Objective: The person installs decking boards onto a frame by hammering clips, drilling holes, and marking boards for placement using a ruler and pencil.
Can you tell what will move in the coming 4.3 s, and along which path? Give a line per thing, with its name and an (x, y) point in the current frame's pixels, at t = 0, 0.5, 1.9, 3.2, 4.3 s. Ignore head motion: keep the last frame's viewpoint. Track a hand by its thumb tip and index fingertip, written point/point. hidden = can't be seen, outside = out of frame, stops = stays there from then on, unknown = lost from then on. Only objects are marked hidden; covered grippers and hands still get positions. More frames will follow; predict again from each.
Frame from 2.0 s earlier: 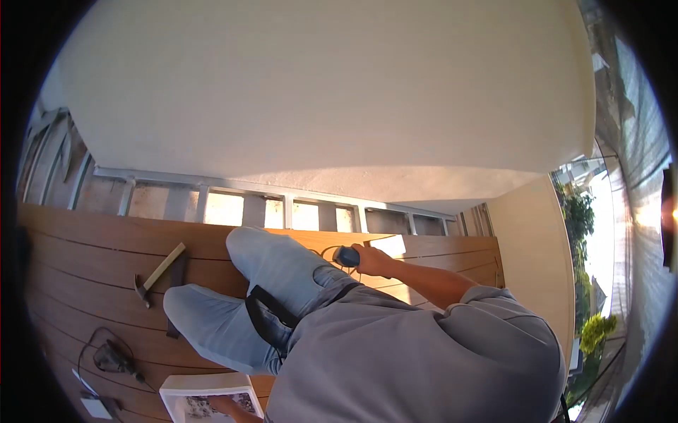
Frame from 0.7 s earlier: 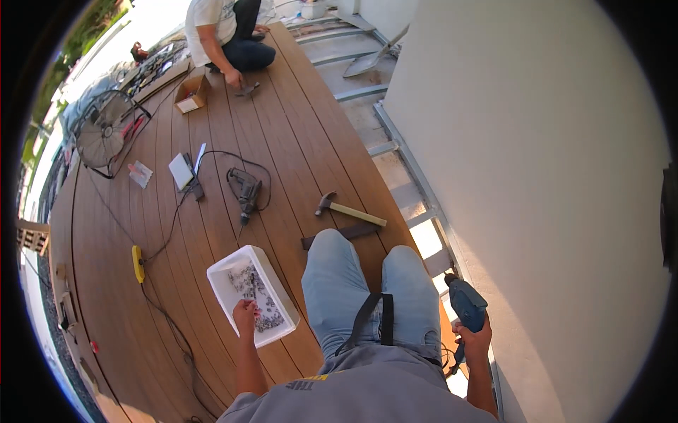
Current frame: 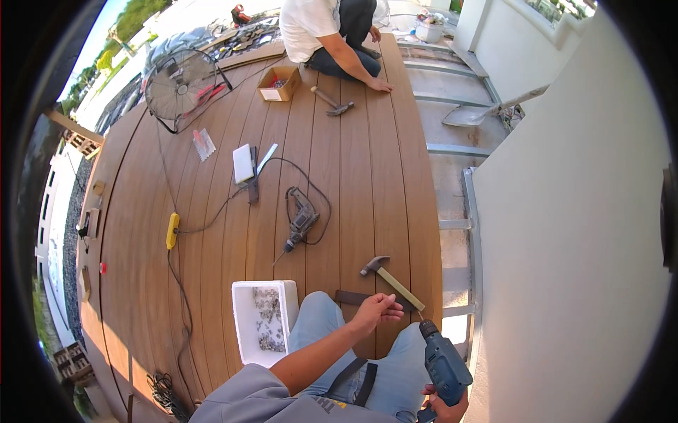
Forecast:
blue electric drill: (445, 366) (447, 354) (439, 308) (459, 238) (460, 227)
small screw: (400, 307) (417, 302) (418, 276) (441, 214) (441, 211)
left hand: (391, 294)/(394, 304) (414, 294)/(417, 301) (415, 274)/(413, 281) (406, 220)/(416, 205) (405, 222)/(415, 208)
right hand: (435, 395)/(443, 383) (439, 383)/(454, 364) (440, 334)/(454, 309) (464, 251)/(472, 236) (469, 237)/(470, 227)

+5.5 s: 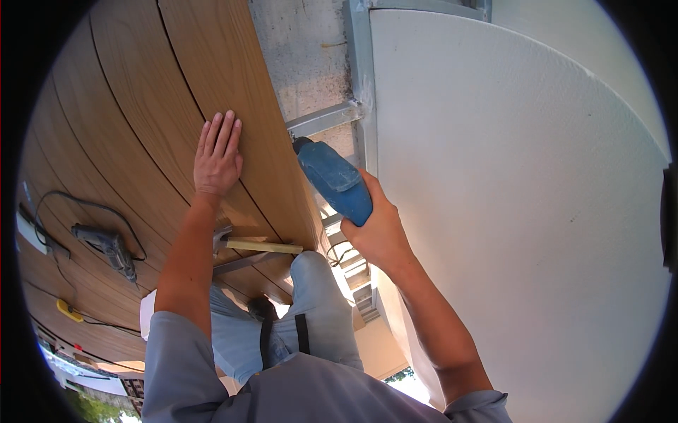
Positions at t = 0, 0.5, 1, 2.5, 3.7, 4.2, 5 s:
blue electric drill: (334, 181) (333, 179) (319, 190) (371, 304) (364, 380) (322, 332) hidden
left hand: (230, 148)/(238, 118) (231, 148)/(239, 119) (235, 150)/(241, 121) (232, 144)/(237, 118) (331, 393)/(332, 386) (330, 366)/(327, 358) (321, 340)/(316, 329)
right hand: (347, 219)/(357, 168) (348, 219)/(359, 168) (333, 235)/(346, 181) (372, 328)/(383, 310) (355, 379)/(372, 372) (308, 336)/(324, 335) (307, 313)/(314, 310)

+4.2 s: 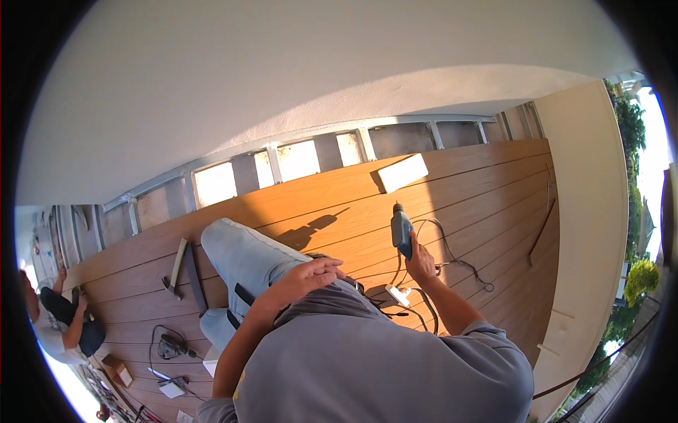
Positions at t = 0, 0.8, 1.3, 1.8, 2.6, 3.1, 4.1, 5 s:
blue electric drill: (402, 232) hidden hidden hidden (400, 256) stops
left hand: (333, 275)/(342, 266) (255, 264)/(266, 259) (239, 285)/(245, 279) (226, 327)/(212, 327) (240, 330)/(216, 308) (279, 364)/(277, 349) (368, 398)/(365, 393) outside
right hand: (409, 255)/(414, 230) (393, 235)/(395, 223) (356, 216)/(354, 210) (341, 213)/(338, 212) (318, 230)/(330, 203) (341, 236)/(350, 216) (428, 218)/(429, 217) (495, 392)/(491, 383)

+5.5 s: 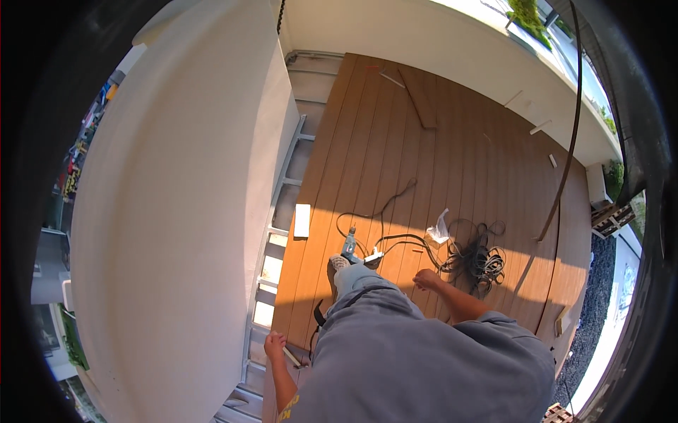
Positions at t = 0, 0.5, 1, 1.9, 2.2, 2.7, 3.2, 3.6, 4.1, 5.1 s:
red pencil: hidden (370, 64) (370, 64) (370, 64) (370, 64) (370, 64) (370, 64) (369, 69) (389, 79) (339, 94)
metal try square ruler: (392, 79) (392, 79) (392, 79) (392, 79) (392, 79) (392, 79) (392, 79) (392, 79) (386, 77) (342, 91)
left hand: (273, 331)/(277, 330) (278, 284)/(279, 288) (294, 188)/(295, 193) (312, 128)/(312, 134) (370, 72)/(367, 78) (352, 114)/(349, 120) (343, 122)/(344, 127) (349, 121)/(346, 128) (348, 120)/(347, 126) (332, 100)/(327, 99)
right hand: (411, 279)/(415, 285) (415, 254)/(414, 254) (406, 281)/(402, 285) (435, 158)/(434, 165) (447, 71)/(446, 74) (422, 68)/(423, 71) (378, 71)/(379, 72) (376, 71)/(373, 69) (390, 86)/(394, 84) (343, 100)/(343, 98)

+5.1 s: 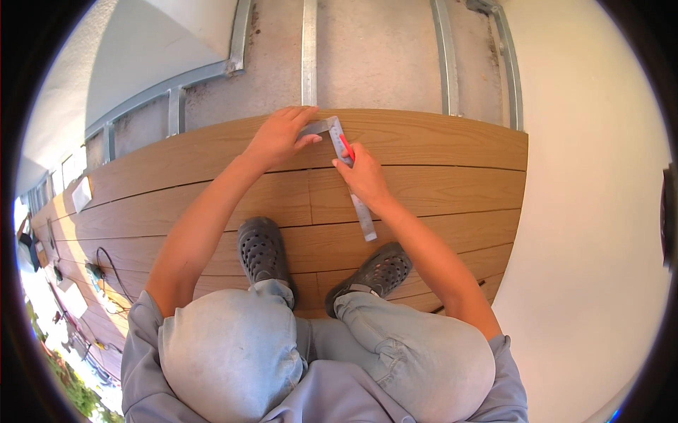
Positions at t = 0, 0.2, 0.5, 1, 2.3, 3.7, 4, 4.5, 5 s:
red pencil: (347, 147) (325, 157) (364, 193) (353, 189) (317, 148) (439, 353) (452, 336) (571, 348) hidden
metal try square ruler: (346, 164) (310, 160) (299, 157) (300, 157) (300, 157) (265, 172) (269, 179) (278, 187) (276, 193)
short brown decking board: (485, 290) (485, 290) (485, 290) (485, 290) (485, 290) (447, 313) (462, 303) (617, 256) (385, 45)
left hand: (314, 130)/(314, 109) (288, 123)/(295, 105) (282, 111)/(291, 98) (282, 112)/(289, 99) (281, 116)/(288, 103) (239, 129)/(238, 116) (239, 138)/(240, 126) (275, 167)/(272, 149) (224, 123)/(276, 123)
right hand: (337, 162)/(351, 159) (316, 171)/(323, 163) (354, 201)/(357, 202) (344, 193)/(344, 200) (316, 157)/(313, 145) (416, 330)/(421, 343) (423, 328)/(431, 331) (565, 313)/(576, 302) (607, 97)/(592, 76)

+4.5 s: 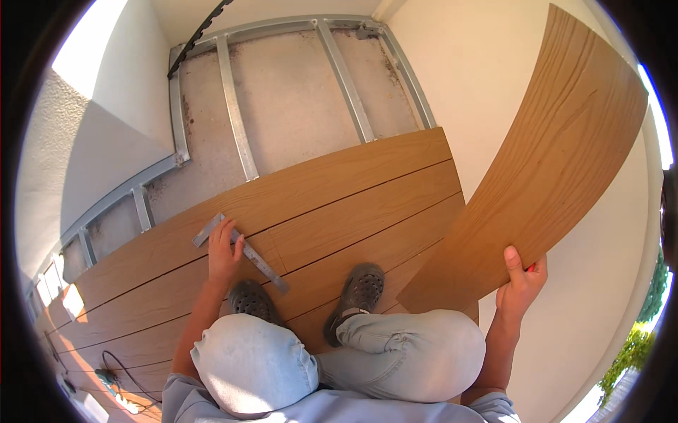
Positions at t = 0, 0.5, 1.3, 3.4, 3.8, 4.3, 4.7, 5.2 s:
red pencil: (531, 268) hidden hidden (360, 82) (360, 86) (374, 89) (374, 84) (373, 81)
short brown decking board: (540, 180) (302, 134) (277, 137) (362, 114) (365, 113) (328, 111) (323, 130) (320, 121)
left hand: (240, 237)/(233, 223) (192, 212)/(231, 201) (210, 206)/(199, 181) (220, 165)/(220, 159) (225, 175)/(222, 172) (225, 170)/(230, 169) (234, 169)/(235, 173) (248, 162)/(237, 173)
right hand: (513, 246)/(523, 233) (462, 71)/(449, 61) (381, 108)/(373, 107) (349, 101)/(352, 96) (355, 105)/(357, 104) (362, 107)/(360, 101) (365, 105)/(363, 101) (363, 101)/(364, 101)

